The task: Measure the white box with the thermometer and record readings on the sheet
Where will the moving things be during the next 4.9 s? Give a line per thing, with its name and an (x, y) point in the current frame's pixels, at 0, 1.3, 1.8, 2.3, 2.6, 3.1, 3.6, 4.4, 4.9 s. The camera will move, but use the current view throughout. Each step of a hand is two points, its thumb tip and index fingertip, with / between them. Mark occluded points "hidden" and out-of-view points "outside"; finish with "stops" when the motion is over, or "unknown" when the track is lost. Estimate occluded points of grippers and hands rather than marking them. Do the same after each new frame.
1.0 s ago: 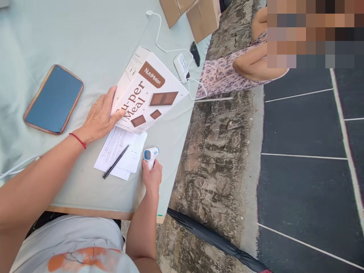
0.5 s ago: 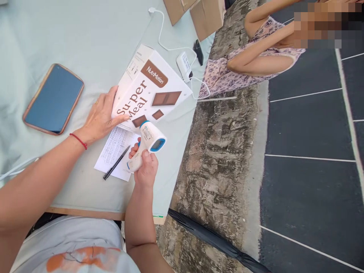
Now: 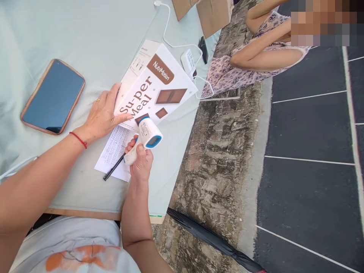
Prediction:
white Super Meal box: (154, 87) (154, 93) (156, 102) stops
white and blue infrared thermometer: (146, 137) (148, 145) (152, 158) (155, 163) stops
black pen: (115, 165) (115, 165) (115, 165) (121, 163) (145, 173) (145, 185) (142, 181) stops
left hand: (135, 119)/(124, 86) (133, 131)/(122, 89) (133, 133)/(125, 90) (120, 92)/(110, 99) (114, 99)/(94, 105) (119, 97)/(93, 106) (120, 98)/(95, 106) (102, 107)/(96, 107) (104, 106)/(96, 106)
right hand: (138, 143)/(133, 138) (136, 152)/(136, 149) (144, 161)/(152, 159) (129, 158)/(121, 152) (138, 167)/(137, 166) (128, 167)/(126, 167) (123, 166)/(121, 168) stops

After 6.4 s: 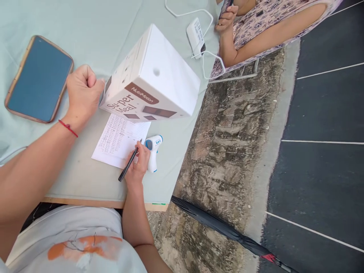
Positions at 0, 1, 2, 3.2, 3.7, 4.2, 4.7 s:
white Super Meal box: (150, 79) (151, 80) (146, 65) (154, 75) (155, 75) (153, 74) (156, 72)
white and blue infrared thermometer: (153, 151) (152, 148) (140, 126) (151, 147) (152, 152) stops
black pen: (130, 162) (119, 157) (119, 157) (119, 157) (122, 156) (139, 169) (139, 169)
left hand: (100, 88)/(85, 92) (131, 115)/(119, 81) (125, 90)/(116, 77) (129, 113)/(124, 68) (130, 113)/(121, 63) (126, 113)/(121, 67) (129, 110)/(124, 67)
right hand: (134, 154)/(134, 142) (145, 152)/(148, 151) (132, 134)/(130, 128) (144, 151)/(148, 150) (129, 150)/(121, 145) (126, 159)/(125, 158) (121, 156)/(119, 158)

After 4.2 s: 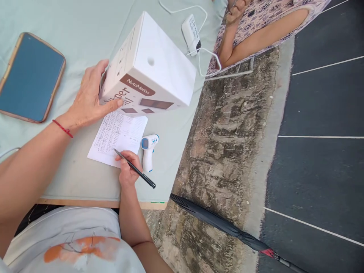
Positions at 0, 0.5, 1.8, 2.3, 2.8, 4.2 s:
white Super Meal box: (148, 70) (150, 67) (150, 67) (150, 67) (150, 69) (144, 63)
white and blue infrared thermometer: (148, 150) (148, 150) (148, 150) (148, 150) (148, 150) (137, 125)
black pen: (135, 168) (136, 168) (138, 169) (137, 170) (138, 172) (111, 157)
left hand: (121, 111)/(115, 63) (124, 107)/(118, 64) (126, 108)/(114, 64) (126, 111)/(116, 68) (119, 110)/(117, 70) (120, 88)/(113, 82)
right hand: (123, 158)/(122, 157) (118, 156)/(117, 157) (120, 156)/(119, 159) (119, 156)/(119, 159) (123, 156)/(121, 159) (132, 133)/(128, 131)

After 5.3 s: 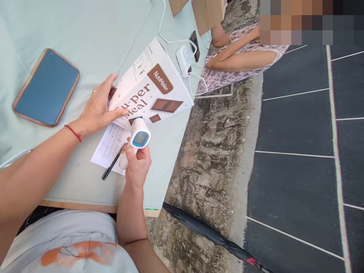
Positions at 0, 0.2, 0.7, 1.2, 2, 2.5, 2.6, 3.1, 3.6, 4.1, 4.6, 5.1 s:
white Super Meal box: (151, 86) (152, 94) (151, 91) (152, 90) (153, 88) (153, 88) (153, 88) (153, 88) (153, 89) (153, 89) (152, 92) (150, 75)
white and blue infrared thermometer: (138, 140) (138, 144) (146, 155) (147, 160) (147, 160) (147, 160) (147, 160) (147, 160) (147, 160) (147, 160) (147, 160) (145, 157)
black pen: (114, 162) (114, 162) (114, 162) (110, 159) (136, 175) (135, 176) (135, 176) (136, 176) (136, 177) (136, 178) (128, 169) (111, 163)
left hand: (132, 116)/(122, 80) (130, 119)/(126, 82) (127, 124)/(121, 81) (127, 122)/(121, 83) (127, 121)/(123, 89) (127, 121)/(124, 84) (128, 122)/(124, 84) (127, 122)/(124, 86) (126, 122)/(124, 86) (127, 118)/(124, 87) (127, 119)/(122, 88) (129, 98)/(117, 85)
right hand: (126, 144)/(131, 137) (126, 152)/(134, 141) (142, 159)/(149, 156) (121, 157)/(117, 154) (119, 163)/(117, 163) (119, 163)/(116, 164) (119, 163)/(116, 164) (120, 163)/(117, 164) (121, 164)/(118, 164) (121, 164)/(118, 165) (129, 159)/(127, 150) (138, 160)/(149, 155)

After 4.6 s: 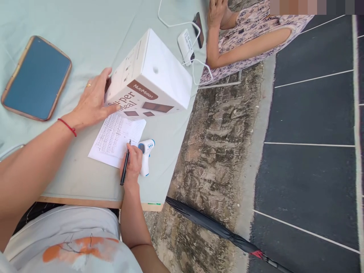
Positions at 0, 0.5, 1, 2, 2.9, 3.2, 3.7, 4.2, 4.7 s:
white Super Meal box: (149, 80) (146, 60) (143, 60) (144, 60) (145, 64) (150, 77) (150, 84) stops
white and blue infrared thermometer: (146, 155) (145, 151) (148, 128) (137, 121) (139, 138) (144, 144) (146, 151) stops
black pen: (126, 163) (108, 158) (108, 158) (108, 158) (108, 158) (108, 158) (110, 157) (149, 164) (136, 170)
left hand: (124, 111)/(117, 77) (123, 87)/(112, 75) (121, 89)/(115, 78) (120, 91)/(116, 76) (122, 91)/(116, 73) (126, 103)/(123, 80) (127, 113)/(123, 83) (129, 113)/(123, 86) (129, 116)/(123, 83)
right hand: (128, 154)/(125, 144) (138, 154)/(150, 149) (141, 138)/(136, 133) (132, 129)/(129, 119) (128, 147)/(147, 133) (137, 150)/(149, 143) (122, 151)/(115, 144) (129, 159)/(129, 160) (120, 158)/(119, 160)

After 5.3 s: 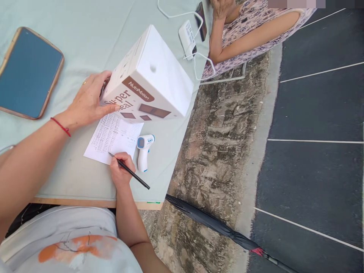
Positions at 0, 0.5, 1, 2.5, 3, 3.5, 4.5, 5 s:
white Super Meal box: (148, 79) (148, 79) (147, 80) hidden (147, 82) (149, 83) (150, 65) (144, 67)
black pen: (130, 171) (131, 171) (131, 171) (133, 174) (114, 168) (112, 167) (108, 199) (150, 152)
white paper record sheet: (113, 138) (113, 138) (113, 138) (113, 138) (113, 138) (113, 138) (109, 147) (115, 137)
right hand: (114, 158)/(114, 160) (116, 158)/(115, 160) (116, 159)/(114, 160) (121, 157)/(121, 156) (104, 156)/(112, 149) (114, 151)/(107, 147) (99, 180)/(92, 182) (144, 136)/(150, 130)

